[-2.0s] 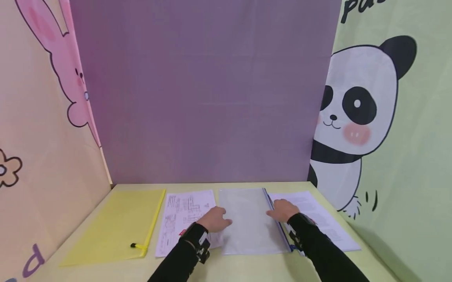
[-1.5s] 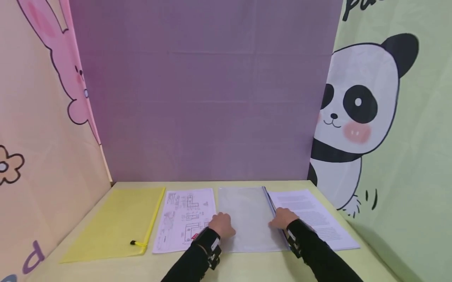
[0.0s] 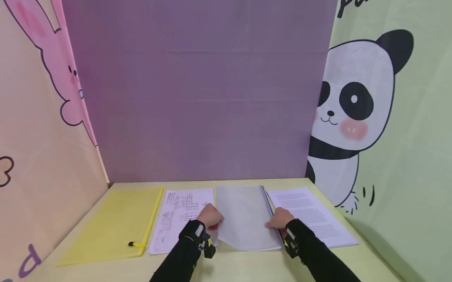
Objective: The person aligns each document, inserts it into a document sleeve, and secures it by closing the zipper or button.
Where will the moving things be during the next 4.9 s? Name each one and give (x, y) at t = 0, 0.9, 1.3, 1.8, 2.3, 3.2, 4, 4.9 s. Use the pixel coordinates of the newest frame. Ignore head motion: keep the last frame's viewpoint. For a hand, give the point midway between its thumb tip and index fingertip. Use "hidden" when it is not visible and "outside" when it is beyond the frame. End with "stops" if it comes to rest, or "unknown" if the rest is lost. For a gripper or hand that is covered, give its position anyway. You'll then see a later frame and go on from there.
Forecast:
clear document sleeve with blue zipper: (245, 217) (223, 215) (217, 218) (212, 219) stops
left hand: (220, 220) (203, 222) (193, 221) (186, 222) (198, 228) (212, 251) stops
right hand: (272, 223) (245, 220) (240, 234) (244, 254) (232, 262) (212, 281) (214, 272) (219, 265)

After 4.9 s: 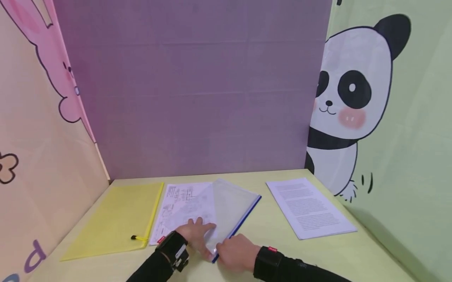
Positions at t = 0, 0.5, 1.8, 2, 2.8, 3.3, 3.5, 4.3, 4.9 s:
left hand: (213, 241) (214, 242) (215, 242) (215, 242) (215, 242) (215, 241) (215, 242) (215, 241) (215, 233)
right hand: (223, 256) (224, 256) (233, 242) (236, 239) (240, 233) (242, 231) (243, 230) (245, 226) (242, 233)

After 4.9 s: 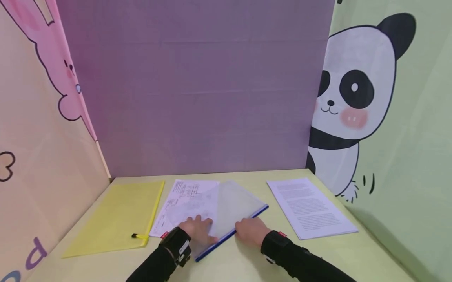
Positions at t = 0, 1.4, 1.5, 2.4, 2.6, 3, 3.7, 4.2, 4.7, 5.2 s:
right hand: (242, 233) (238, 237) (239, 236) (242, 236) (244, 235) (247, 234) (251, 232) (255, 230) (257, 228) (260, 227)

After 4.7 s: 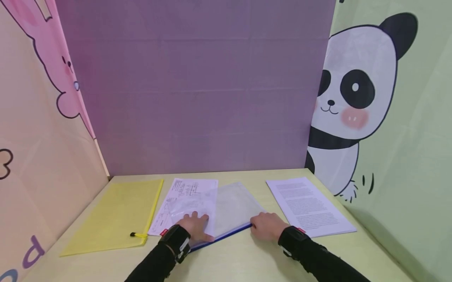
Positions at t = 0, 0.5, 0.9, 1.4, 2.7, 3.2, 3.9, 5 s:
left hand: (211, 231) (211, 230) (211, 231) (211, 230) (211, 230) (211, 231) (197, 215) (211, 231)
right hand: (256, 228) (260, 227) (262, 225) (265, 224) (274, 221) (266, 219) (213, 244) (239, 236)

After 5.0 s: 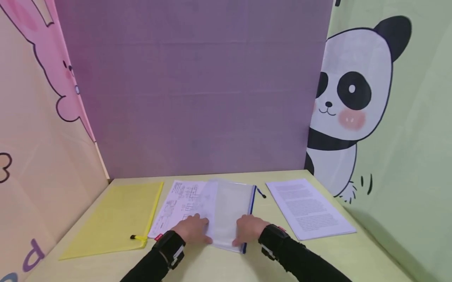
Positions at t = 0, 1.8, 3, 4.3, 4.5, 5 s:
white printed text document: (307, 208) hidden (300, 210) stops
left hand: (211, 233) (227, 238) (226, 237) (224, 232) (237, 227) (250, 228)

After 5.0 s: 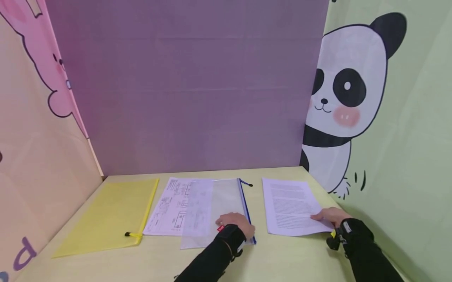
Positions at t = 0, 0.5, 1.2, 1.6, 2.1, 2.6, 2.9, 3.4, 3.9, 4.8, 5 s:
white printed text document: (292, 206) (292, 206) (293, 199) (285, 183) (272, 187) (268, 197) (268, 198) (271, 203) stops
right hand: (317, 218) (318, 217) (314, 204) (306, 194) (288, 197) (284, 205) (285, 206) (289, 209) (291, 209) (292, 207) (289, 206)

